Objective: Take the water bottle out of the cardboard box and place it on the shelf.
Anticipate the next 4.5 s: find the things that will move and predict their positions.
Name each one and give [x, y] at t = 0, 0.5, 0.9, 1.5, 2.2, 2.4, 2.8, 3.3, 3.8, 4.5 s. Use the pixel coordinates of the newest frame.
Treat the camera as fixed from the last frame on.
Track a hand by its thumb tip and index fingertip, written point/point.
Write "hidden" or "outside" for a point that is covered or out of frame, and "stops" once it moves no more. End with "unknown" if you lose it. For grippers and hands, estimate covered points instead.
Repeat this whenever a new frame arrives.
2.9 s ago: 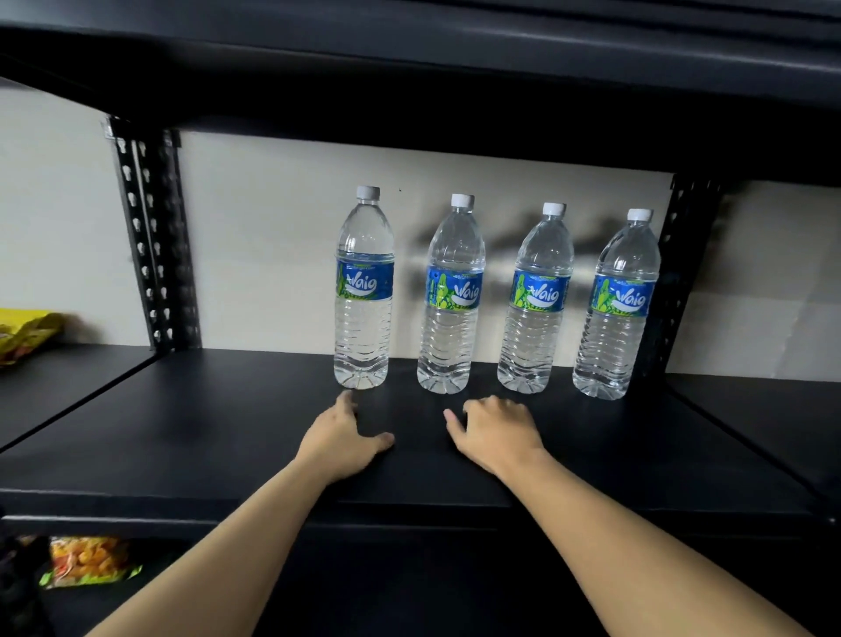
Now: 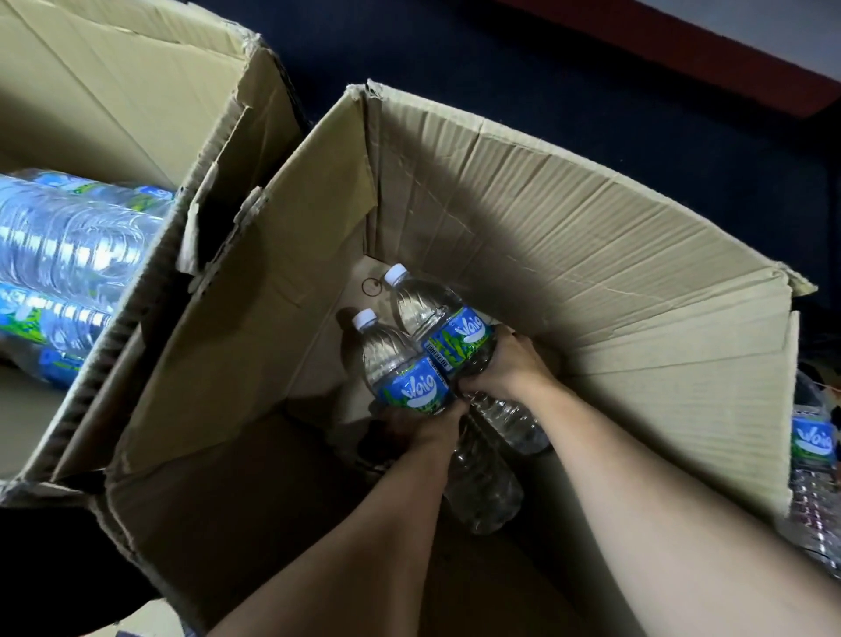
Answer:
clear water bottle with blue label: [468, 357] [503, 353] [784, 355] hidden hidden hidden hidden hidden hidden hidden
right hand: [450, 388]/[482, 339] [479, 375]/[510, 335] [590, 358]/[659, 283] unknown

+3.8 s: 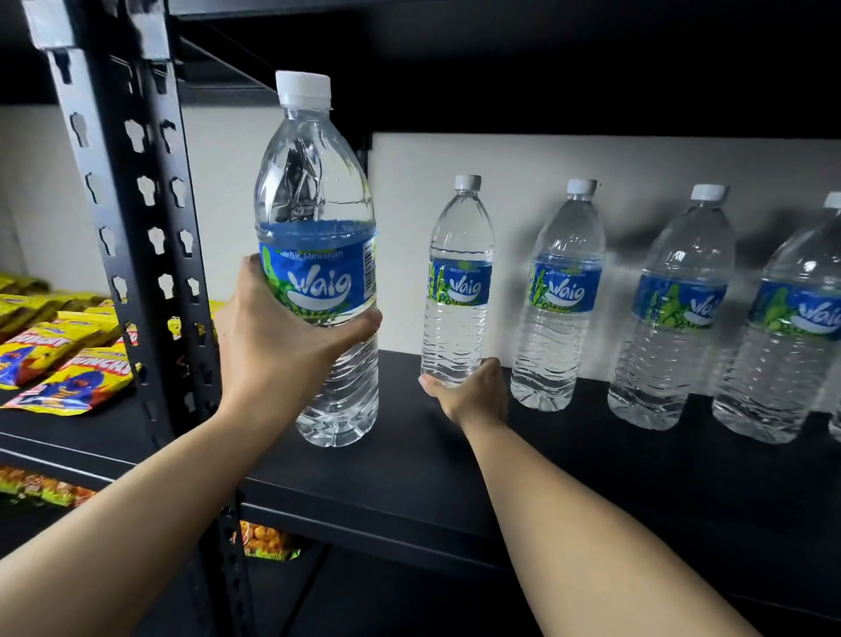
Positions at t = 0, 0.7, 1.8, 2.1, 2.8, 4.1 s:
clear water bottle with blue label: [319, 269] [341, 283] [369, 290] [371, 282] [372, 278] [365, 283]
left hand: [379, 309]/[299, 265] [393, 313]/[321, 274] [392, 358]/[338, 327] [389, 358]/[348, 339] [383, 362]/[344, 349] [255, 581]/[274, 569]
right hand: [420, 375]/[473, 373] [454, 431]/[482, 405] [456, 431]/[488, 404] [458, 428]/[489, 402] [467, 424]/[494, 404] [456, 478]/[458, 462]

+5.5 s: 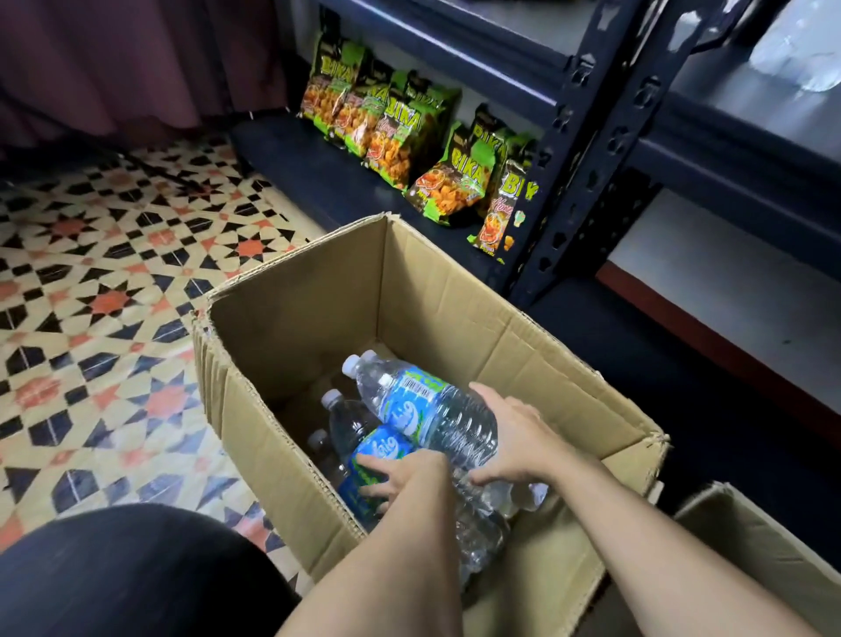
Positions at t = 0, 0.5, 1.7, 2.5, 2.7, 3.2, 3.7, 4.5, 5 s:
clear water bottle with blue label: [440, 423] [446, 415] [611, 324] hidden hidden hidden hidden hidden hidden
clear water bottle with blue label: hidden [396, 468] [458, 355] hidden hidden hidden hidden hidden hidden
right hand: [465, 484]/[467, 389] [448, 468]/[481, 396] [559, 401]/[653, 325] unknown

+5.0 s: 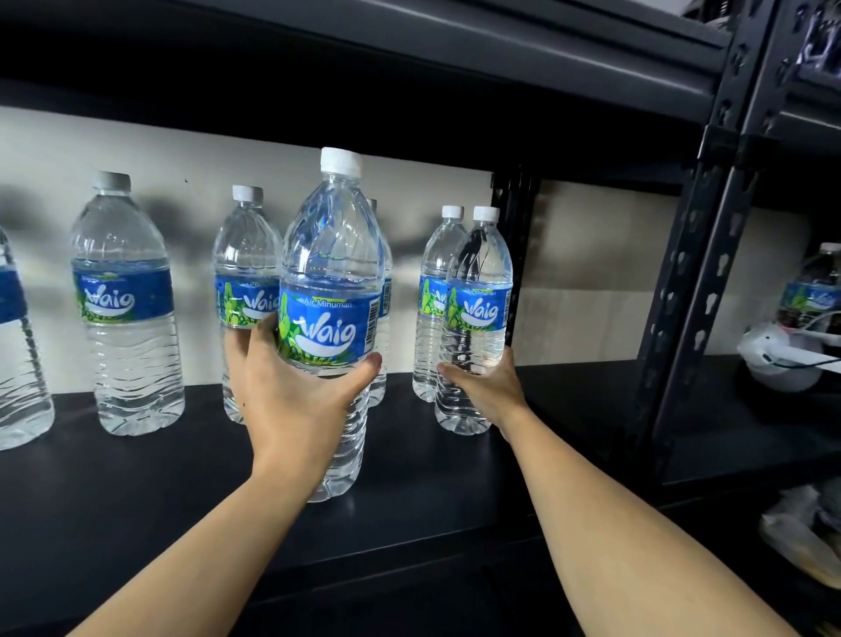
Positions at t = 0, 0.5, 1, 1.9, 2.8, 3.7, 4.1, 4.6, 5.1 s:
clear water bottle with blue label: [330, 326] [345, 324] [376, 331] [374, 323] [379, 322] [377, 321] [374, 324] [374, 324] hidden
left hand: [376, 356]/[304, 316] [393, 349]/[320, 311] [415, 345]/[346, 317] [410, 428]/[342, 382] [406, 423]/[347, 396] [407, 439]/[346, 402] [356, 495]/[333, 448] outside unknown
right hand: [437, 366]/[486, 342] [463, 434]/[493, 409] [464, 435]/[494, 406] [459, 436]/[486, 407] [461, 434]/[490, 406] [460, 434]/[490, 427] [472, 439]/[490, 447] outside outside

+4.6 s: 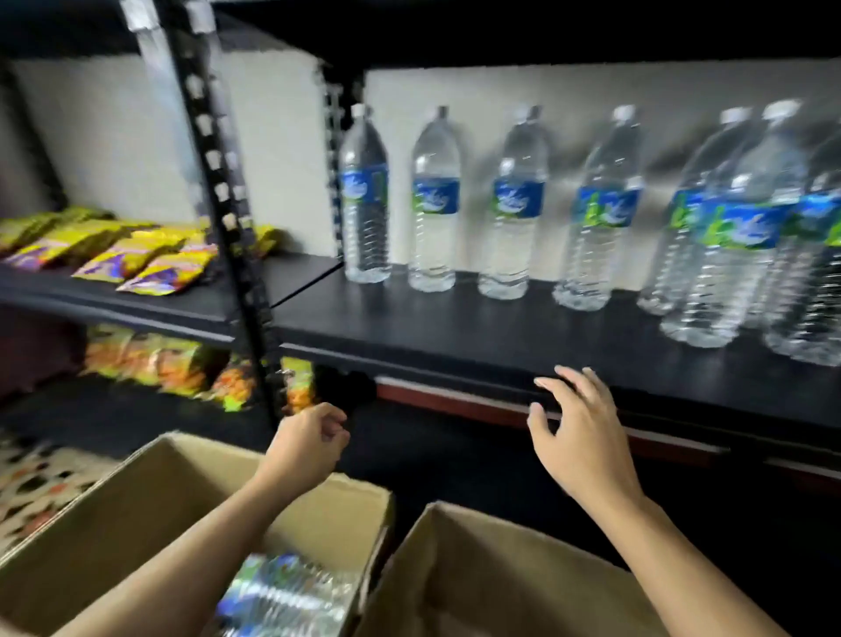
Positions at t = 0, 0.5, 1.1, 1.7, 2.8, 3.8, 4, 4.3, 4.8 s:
clear water bottle with blue label: hidden [282, 590] [253, 586] [281, 592] [280, 587] [269, 577] [266, 521] [276, 453] [456, 296]
clear water bottle with blue label: hidden hidden outside outside outside [229, 616] [229, 596] [211, 502] [350, 297]
left hand: [342, 432]/[345, 422] [237, 567]/[216, 569] outside outside outside unknown
right hand: [533, 404]/[536, 383] [288, 525]/[290, 490] [263, 628]/[288, 551] [286, 633]/[307, 551] outside/[296, 563] [269, 612]/[289, 553] [264, 560]/[280, 499] [267, 493]/[304, 435] [409, 347]/[466, 297]

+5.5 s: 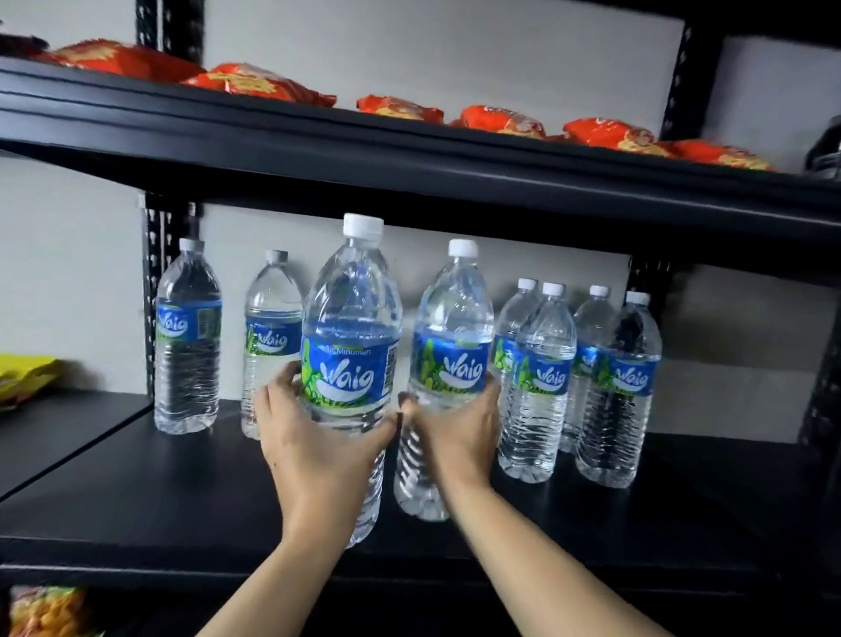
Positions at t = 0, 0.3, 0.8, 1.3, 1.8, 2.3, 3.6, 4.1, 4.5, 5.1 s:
clear water bottle with blue label: [348, 378] [347, 357] [352, 361] [344, 367] [352, 373] [346, 376] [348, 368] stops
left hand: [395, 411]/[303, 355] [383, 395]/[305, 341] [389, 400]/[313, 349] [380, 399]/[302, 353] [390, 405]/[315, 359] [380, 411]/[306, 360] [375, 446]/[326, 418] [368, 467]/[319, 431] stops
right hand: [401, 395]/[472, 368] [413, 404]/[477, 386] [412, 467]/[451, 438] [408, 451]/[446, 441] [406, 442]/[445, 450] [401, 448]/[441, 451] [416, 475]/[454, 460] stops

